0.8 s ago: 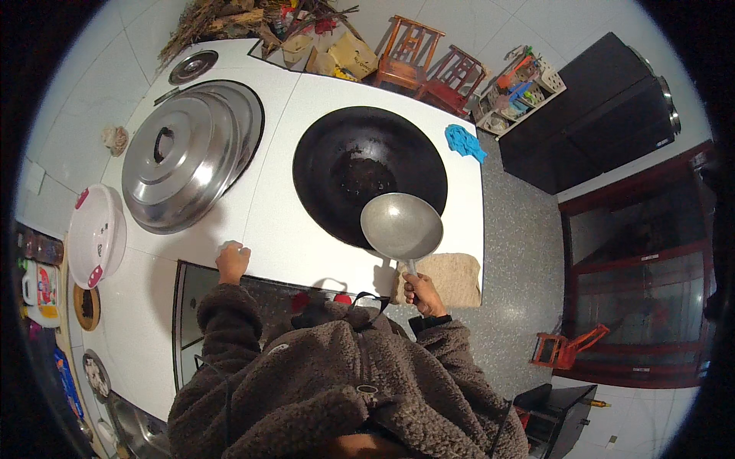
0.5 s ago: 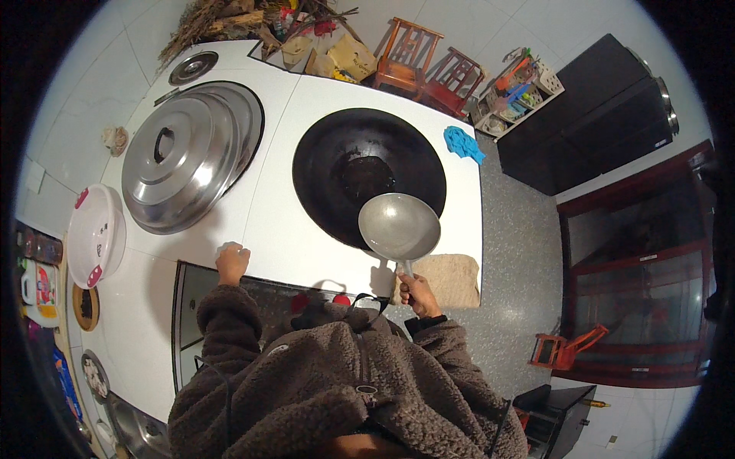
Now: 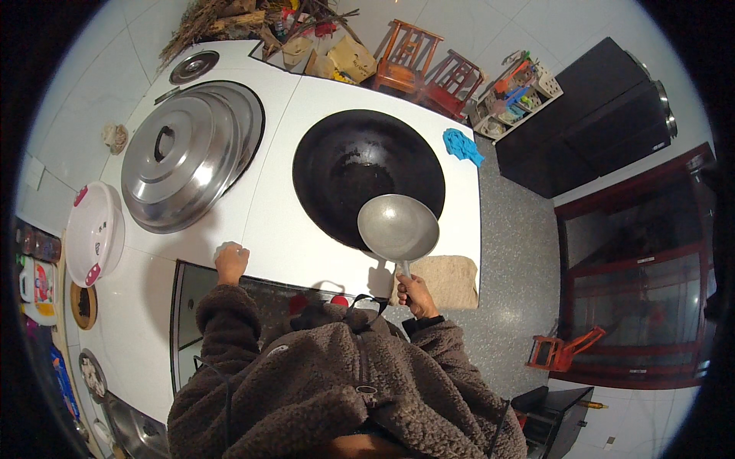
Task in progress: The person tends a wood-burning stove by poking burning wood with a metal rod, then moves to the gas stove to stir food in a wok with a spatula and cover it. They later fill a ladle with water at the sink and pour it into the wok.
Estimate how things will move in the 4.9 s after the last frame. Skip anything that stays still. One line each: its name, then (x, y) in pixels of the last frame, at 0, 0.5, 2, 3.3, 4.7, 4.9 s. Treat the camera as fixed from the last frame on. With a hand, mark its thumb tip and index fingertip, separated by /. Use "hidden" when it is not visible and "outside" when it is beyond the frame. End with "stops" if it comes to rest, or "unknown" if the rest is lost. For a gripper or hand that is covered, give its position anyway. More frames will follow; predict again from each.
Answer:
gray metal water ladle: (399, 229) (398, 230) (400, 228) (415, 233) stops
right hand: (398, 275)/(403, 280) (398, 275)/(399, 281) (405, 272)/(407, 280) (413, 279)/(414, 287) stops

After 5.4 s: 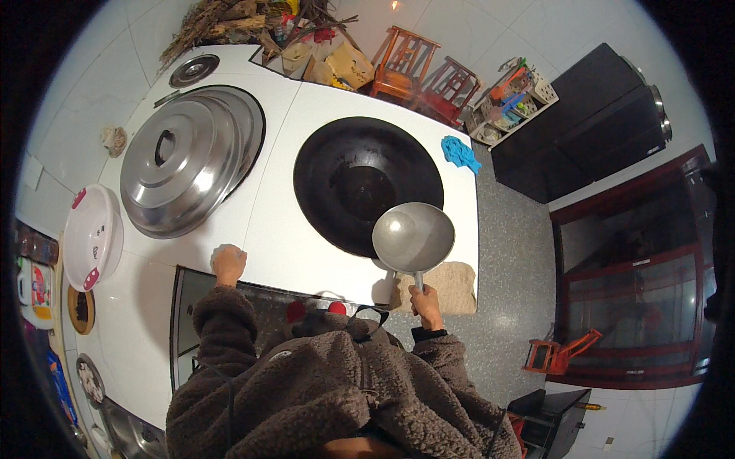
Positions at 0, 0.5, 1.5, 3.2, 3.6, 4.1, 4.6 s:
gray metal water ladle: (413, 239) (411, 234) (252, 245) (126, 362) (126, 362) hidden hidden
left hand: (243, 253)/(238, 253) (242, 254)/(238, 255) (191, 312)/(194, 323) (214, 384)/(216, 388) (470, 334)/(468, 329) (556, 321)/(562, 300) (570, 286)/(569, 276)
right hand: (412, 286)/(413, 294) (412, 280)/(414, 285) (317, 270)/(318, 271) (297, 322)/(290, 325) (499, 336)/(488, 331) (568, 311)/(558, 293) (578, 280)/(569, 270)

